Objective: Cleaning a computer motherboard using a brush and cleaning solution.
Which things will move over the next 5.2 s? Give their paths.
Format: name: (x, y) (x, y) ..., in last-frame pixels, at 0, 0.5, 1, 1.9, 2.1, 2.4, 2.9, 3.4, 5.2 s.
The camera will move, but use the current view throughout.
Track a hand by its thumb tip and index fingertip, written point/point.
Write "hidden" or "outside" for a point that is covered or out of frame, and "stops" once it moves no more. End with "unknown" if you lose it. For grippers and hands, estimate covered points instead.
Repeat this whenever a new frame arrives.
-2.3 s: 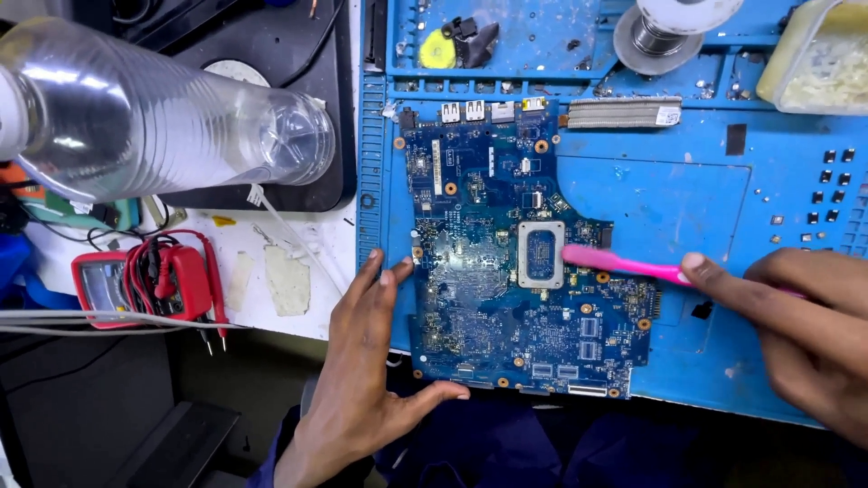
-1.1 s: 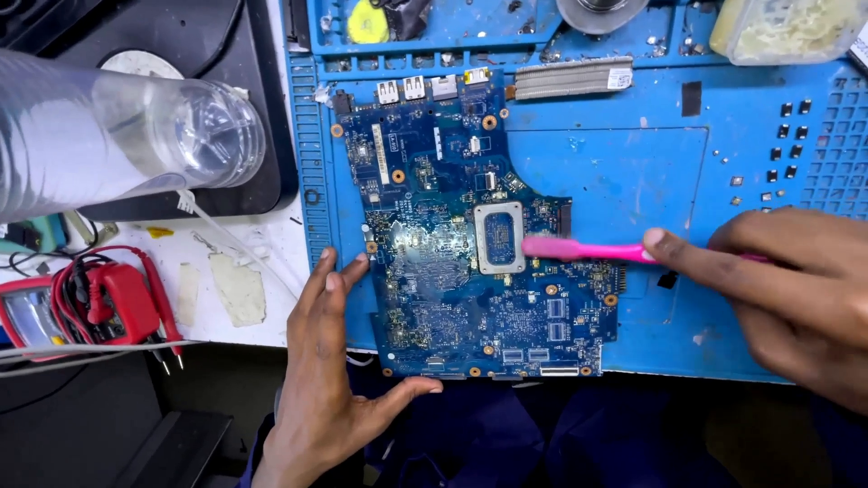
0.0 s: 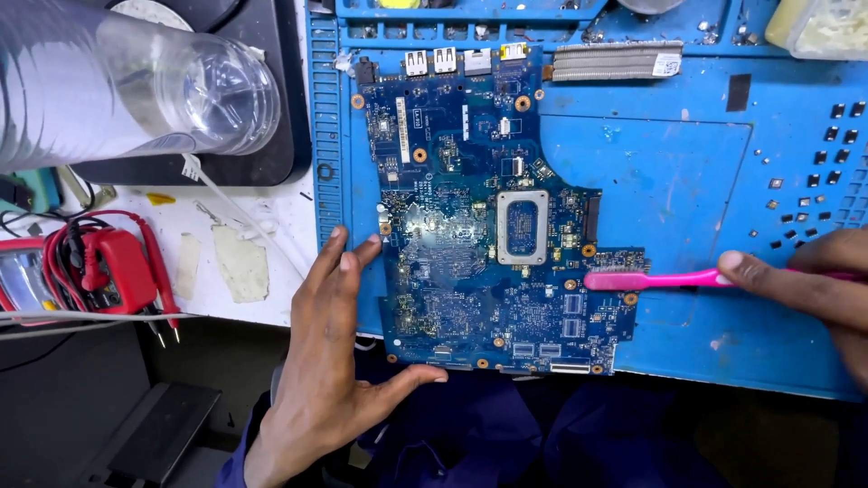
pink toothbrush: (716, 278) (691, 270) (685, 258) (689, 260) (676, 260) (696, 249) (739, 183) (657, 324) (451, 262)
left hand: (444, 376)/(353, 261) (444, 382)/(357, 269) (446, 386)/(360, 278) (447, 386)/(360, 274) (448, 387)/(365, 273) (449, 386)/(356, 274) (452, 373)/(378, 260) (672, 418)/(671, 348) (418, 265)/(407, 266)
right hand: (762, 309)/(727, 242) (800, 276)/(710, 230) (764, 268)/(689, 222) (772, 275)/(694, 227) (770, 263)/(691, 226) (768, 278)/(687, 231) (801, 233)/(752, 159) (739, 357)/(685, 317) unknown

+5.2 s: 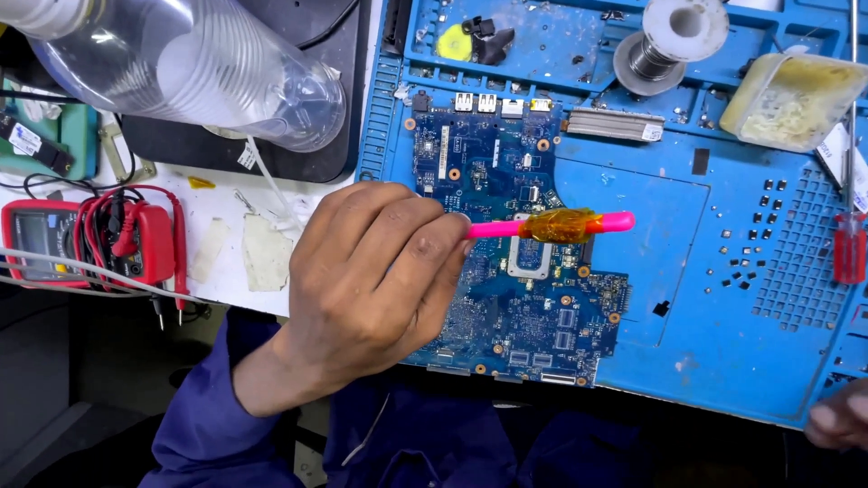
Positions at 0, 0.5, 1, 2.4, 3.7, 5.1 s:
pink toothbrush: (495, 229) (477, 227) (467, 238) (483, 244) (482, 254) (497, 273)
long metal tweezers: hidden (769, 258) (726, 284) (691, 280) (780, 270) hidden
left hand: (469, 229)/(458, 230) (474, 232)/(464, 222) (465, 242)/(452, 229) (475, 243)/(468, 230) (472, 252)/(462, 237) (489, 272)/(478, 266)

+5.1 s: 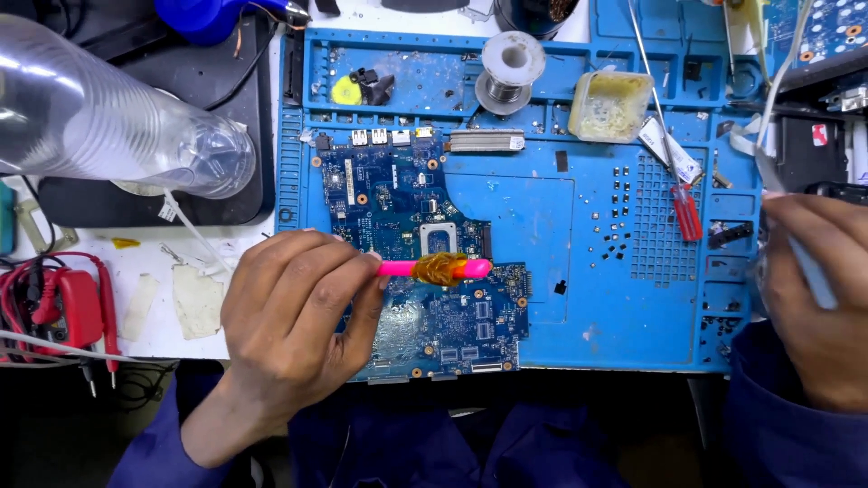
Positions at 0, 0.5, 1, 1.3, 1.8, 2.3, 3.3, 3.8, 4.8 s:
pink toothbrush: (391, 268) (472, 306) (481, 280) (507, 214) (502, 198) (531, 194) (506, 203) (493, 202) (450, 239)
left hand: (382, 268)/(373, 265) (425, 292)/(434, 296) (421, 299)/(432, 286) (363, 218)/(352, 185) (306, 206)/(312, 155) (327, 207)/(323, 174) (339, 216)/(331, 185) (320, 212)/(310, 147) (312, 212)/(309, 146)

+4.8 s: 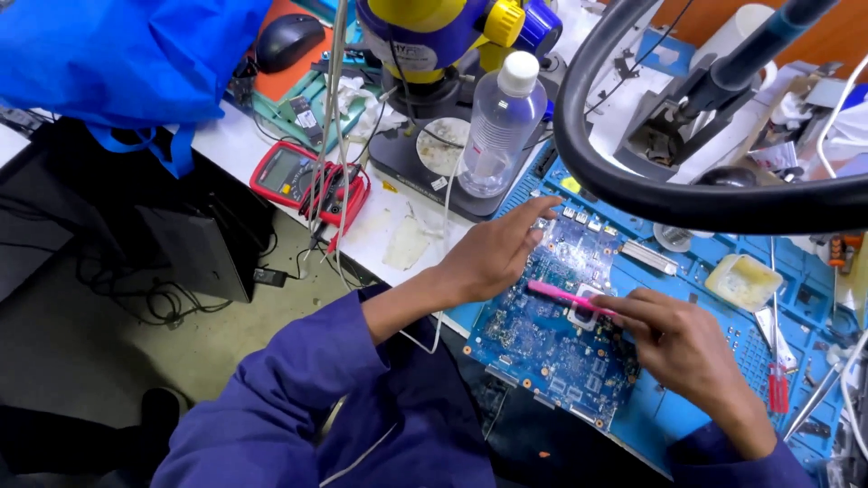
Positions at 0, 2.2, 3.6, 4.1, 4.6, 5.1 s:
pink toothbrush: (589, 305) (536, 265) (606, 268) (608, 250) (626, 259) hidden
left hand: (540, 228)/(558, 194) (548, 233)/(563, 190) (528, 230)/(557, 189) (541, 225)/(566, 187) (559, 239)/(575, 202) (543, 232)/(568, 175)
right hand: (642, 303)/(605, 281) (646, 239)/(617, 212) (629, 286)/(599, 273) (643, 271)/(609, 246) (643, 258)/(604, 248) (643, 267)/(610, 267)

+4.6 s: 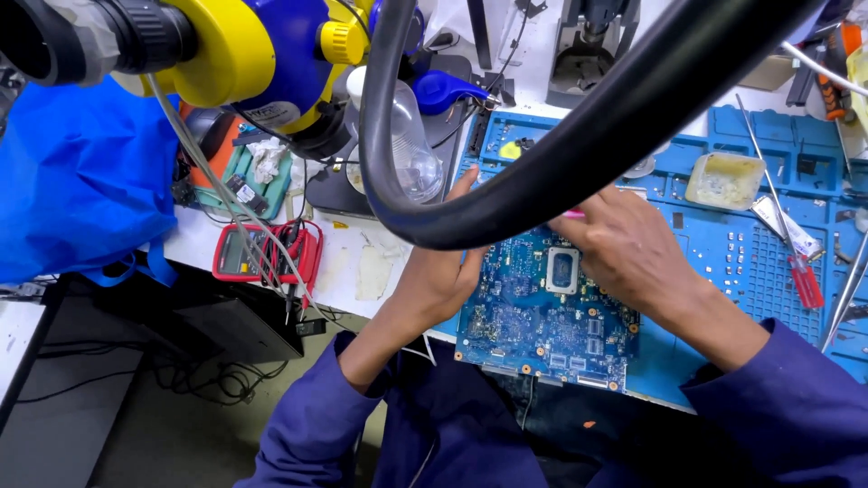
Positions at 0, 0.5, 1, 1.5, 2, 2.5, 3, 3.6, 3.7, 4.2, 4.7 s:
pink toothbrush: (572, 214) hidden hidden hidden hidden (578, 222) (593, 229) (538, 250) (537, 255) (543, 271) (545, 308)
left hand: (485, 226)/(491, 181) (464, 226)/(467, 161) (468, 231)/(478, 178) (472, 229)/(483, 185) (482, 230)/(469, 171) (483, 233)/(472, 175) (469, 230)/(459, 163) (472, 227)/(468, 175) (476, 229)/(475, 182) (479, 234)/(472, 179) (483, 240)/(474, 185)
right hand: (586, 209)/(549, 210) (596, 216)/(567, 225) (588, 214)/(560, 223) (604, 217)/(588, 237) (609, 224)/(571, 209) (603, 220)/(548, 198) (619, 237)/(560, 212) (602, 272)/(546, 260) (612, 266)/(542, 239) (622, 274)/(556, 256) (615, 309)/(564, 291)

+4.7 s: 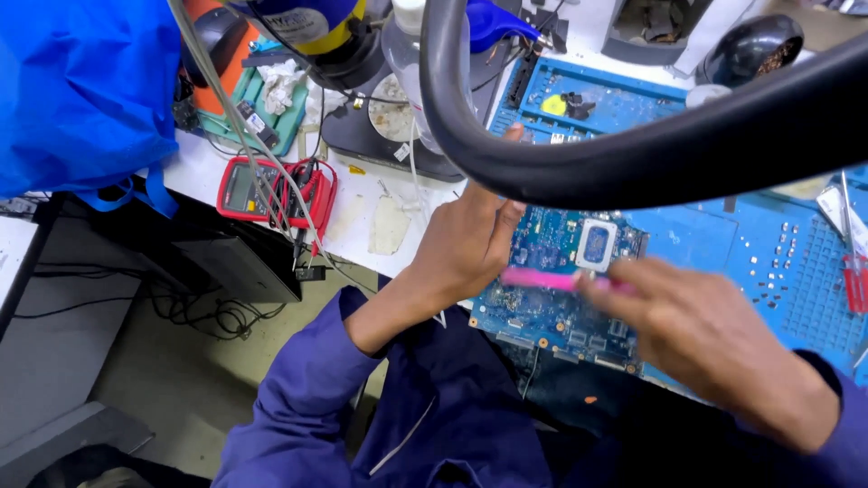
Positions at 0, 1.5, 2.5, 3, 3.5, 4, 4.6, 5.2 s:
pink toothbrush: (572, 283) (553, 299) (579, 212) (581, 178) (598, 171) (621, 203) (630, 208) (653, 231)
left hand: (520, 203)/(519, 140) (522, 204)/(525, 144) (518, 201)/(525, 140) (517, 201)/(525, 158) (524, 208)/(528, 153) (530, 211)/(508, 137) (529, 213)/(514, 143) (527, 213)/(515, 143)
right hand: (649, 292)/(595, 267) (610, 321)/(559, 298) (631, 246)/(573, 222) (626, 201)/(580, 191) (645, 209)/(602, 177) (685, 245)/(630, 210) (705, 238)/(649, 196) (733, 271)/(665, 226)

